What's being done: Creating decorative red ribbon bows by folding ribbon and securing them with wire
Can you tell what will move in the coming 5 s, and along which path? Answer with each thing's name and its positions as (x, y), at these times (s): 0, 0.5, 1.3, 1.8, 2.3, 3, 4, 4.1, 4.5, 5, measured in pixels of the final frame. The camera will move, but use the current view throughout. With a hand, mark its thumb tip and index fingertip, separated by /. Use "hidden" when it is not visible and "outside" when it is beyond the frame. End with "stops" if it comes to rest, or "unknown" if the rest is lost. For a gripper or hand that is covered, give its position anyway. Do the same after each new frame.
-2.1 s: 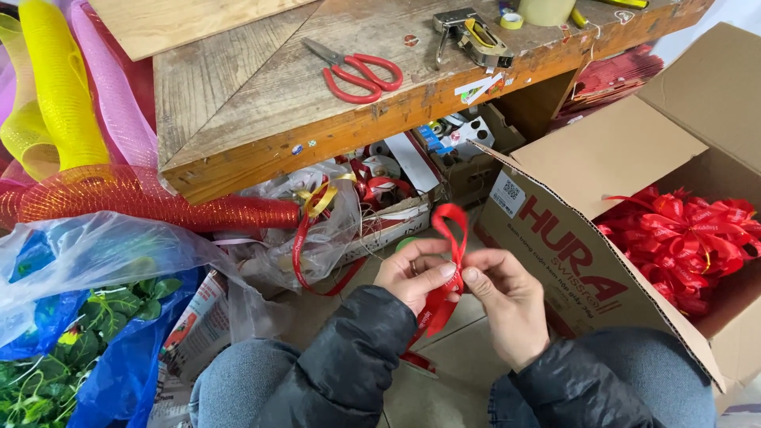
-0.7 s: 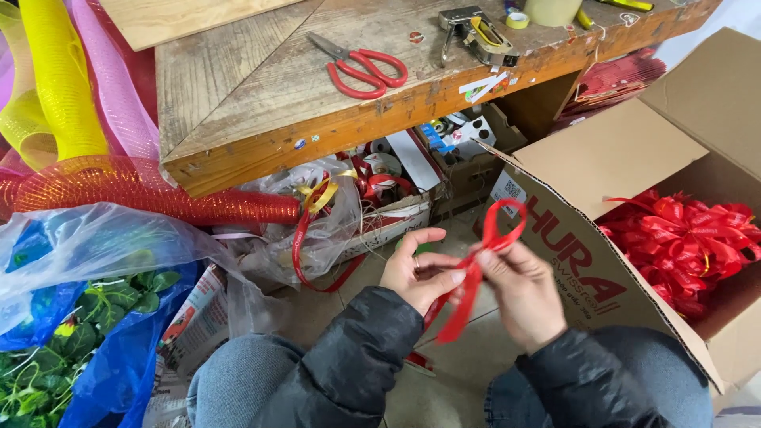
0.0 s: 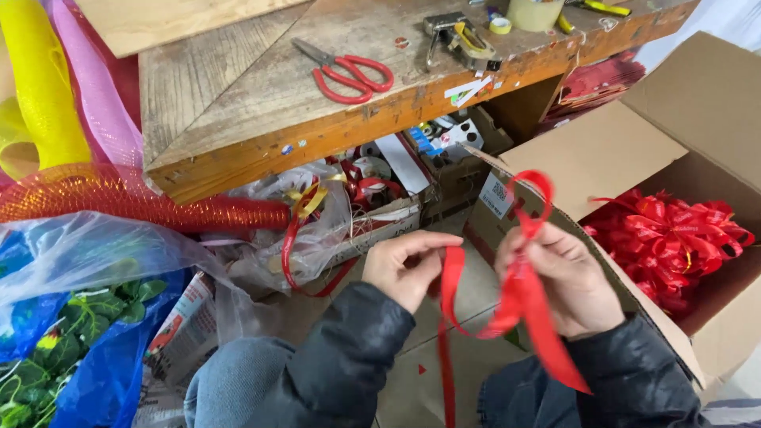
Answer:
red ribbon bow: (521, 262) (474, 270) (466, 265) (466, 267) (470, 265) (466, 277) (612, 153) (596, 179) (756, 129) (540, 225)
left hand: (438, 256)/(456, 241) (446, 275)/(442, 241) (442, 281)/(450, 250) (449, 281)/(452, 246) (451, 281)/(452, 244) (454, 295)/(460, 250) (371, 205)/(384, 145) (379, 249)/(399, 201) (437, 26)/(473, 11) (471, 214)/(481, 199)
right hand: (529, 244)/(516, 243) (476, 263)/(469, 263) (465, 268)/(464, 269) (460, 262)/(459, 268) (468, 264)/(460, 261) (456, 274)/(445, 276) (590, 182)/(587, 190) (599, 187)/(591, 196) (747, 128)/(719, 120) (515, 231)/(501, 223)

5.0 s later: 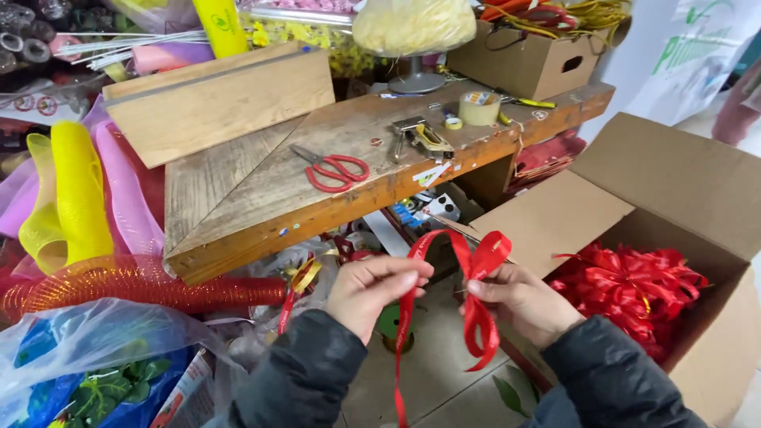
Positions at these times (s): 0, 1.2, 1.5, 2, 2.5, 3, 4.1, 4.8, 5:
red ribbon bow: (478, 283) (436, 283) (434, 283) (436, 285) (436, 286) (437, 289) (487, 274) (448, 295) (448, 296)
left hand: (416, 278)/(425, 265) (420, 305)/(416, 275) (417, 303)/(415, 274) (420, 304)/(414, 270) (419, 305)/(418, 273) (421, 306)/(419, 274) (402, 305)/(410, 296) (416, 316)/(413, 285) (417, 319)/(414, 285)
right hand: (465, 290)/(456, 284) (438, 286)/(428, 285) (433, 287)/(421, 283) (437, 288)/(425, 284) (430, 292)/(426, 293) (421, 298)/(419, 294) (476, 271)/(470, 269) (435, 288)/(434, 292) (435, 294)/(436, 298)

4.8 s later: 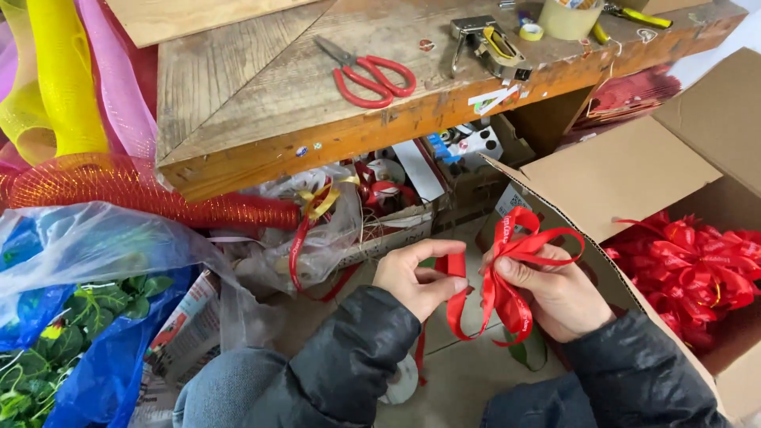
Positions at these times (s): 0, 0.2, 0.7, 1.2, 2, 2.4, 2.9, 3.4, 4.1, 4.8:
red ribbon bow: (505, 264) (504, 266) (502, 266) (494, 267) (483, 265) (524, 243) (607, 228) (733, 206) (700, 264) (527, 226)
left hand: (459, 282)/(461, 245) (459, 285)/(461, 244) (465, 288)/(465, 248) (467, 290)/(467, 247) (468, 290)/(471, 243) (475, 299)/(455, 217) (448, 276)/(446, 277) (435, 261)/(446, 193) (399, 220)/(411, 199) (474, 262)/(473, 215)
right hand: (491, 254)/(487, 257) (489, 260)/(488, 264) (493, 262)/(485, 266) (478, 268)/(477, 268) (470, 268)/(458, 254) (513, 249)/(508, 246) unknown

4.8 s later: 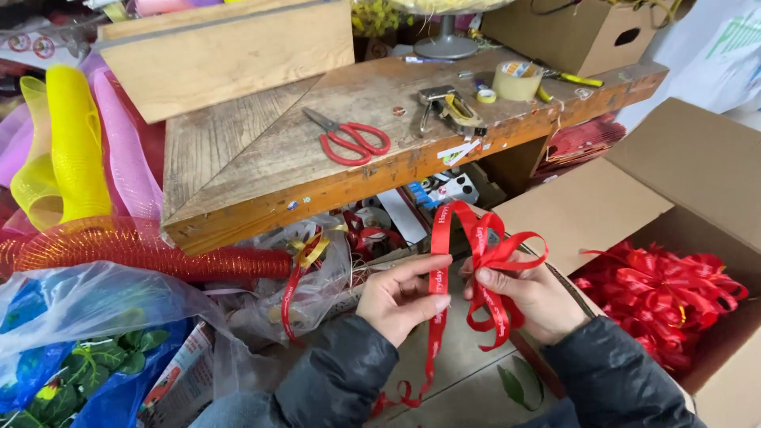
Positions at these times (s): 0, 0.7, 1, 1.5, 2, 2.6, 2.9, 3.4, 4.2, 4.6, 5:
red ribbon bow: (490, 269) (474, 276) (474, 277) (469, 277) (469, 287) (546, 246) (508, 279) (477, 288) (468, 291) (463, 291) (469, 289)
left hand: (447, 304)/(443, 261) (449, 312)/(438, 264) (450, 316)/(442, 269) (445, 310)/(441, 264) (444, 318)/(451, 270) (438, 328)/(437, 281) (420, 295)/(430, 285) (429, 309)/(428, 282) (429, 311)/(430, 281) (432, 314)/(434, 284) (439, 308)/(435, 274)
right hand: (472, 273)/(469, 267) (470, 280)/(462, 278) (474, 275)/(465, 274) (462, 281)/(456, 268) (445, 294)/(441, 281) (527, 244)/(526, 240) (491, 275)/(481, 273) (459, 285)/(458, 281) (450, 296)/(452, 296) (444, 297)/(444, 282) (447, 290)/(451, 287)

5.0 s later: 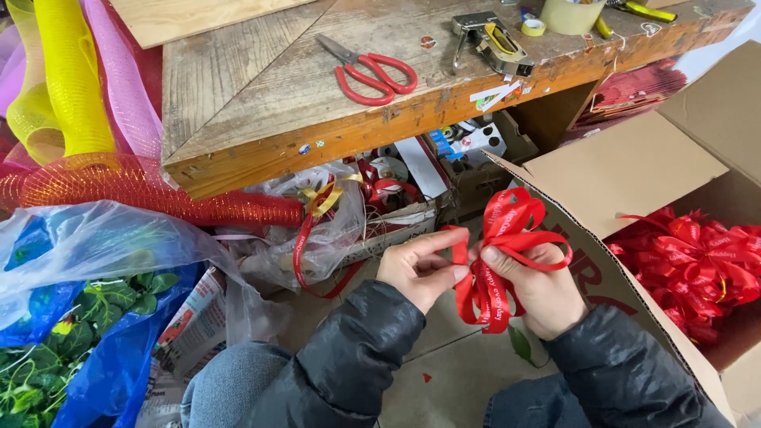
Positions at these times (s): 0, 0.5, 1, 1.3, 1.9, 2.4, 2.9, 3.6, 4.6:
red ribbon bow: (499, 252) (501, 256) (497, 262) (498, 272) (581, 330) (683, 269) (506, 244) (500, 254) (493, 249)
left hand: (463, 269)/(461, 232) (469, 268)/(462, 226) (470, 279)/(466, 236) (473, 289)/(468, 232) (469, 342)/(492, 325) (393, 242)/(403, 207) (446, 262)/(450, 233) (453, 271)/(458, 239) (467, 272)/(460, 233)
right hand: (474, 252)/(479, 248) (484, 245)/(482, 242) (470, 262)/(469, 256) (475, 272)/(468, 263) (566, 369)/(586, 363) (674, 281)/(691, 247) (475, 247)/(484, 257) (472, 255)/(469, 249) (476, 243)/(471, 237)

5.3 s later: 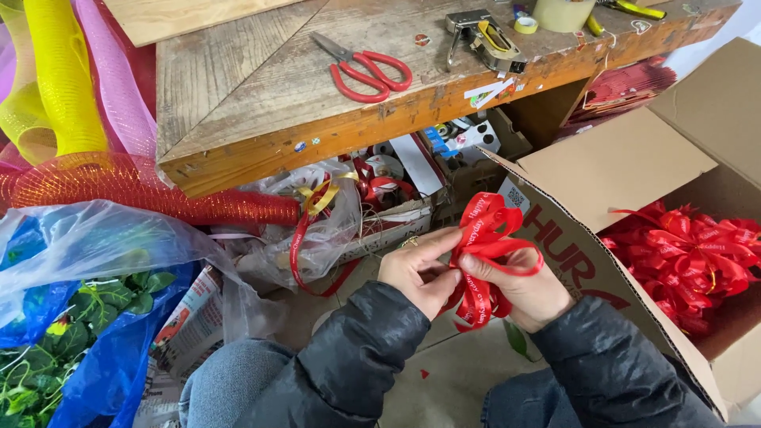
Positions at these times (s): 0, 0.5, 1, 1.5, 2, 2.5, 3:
red ribbon bow: (484, 256) (587, 209) (517, 248) (499, 254) (485, 257) (488, 256) (480, 259)
left hand: (455, 272)/(461, 235) (448, 289)/(454, 277) (432, 241)/(440, 236) (447, 265)/(452, 235) (448, 270)/(453, 239) stops
right hand: (448, 261)/(453, 249) (572, 205)/(571, 200) (495, 250)/(494, 241) (476, 255)/(476, 243) (458, 258)/(464, 240) (459, 254)/(464, 242) (452, 261)/(454, 244)

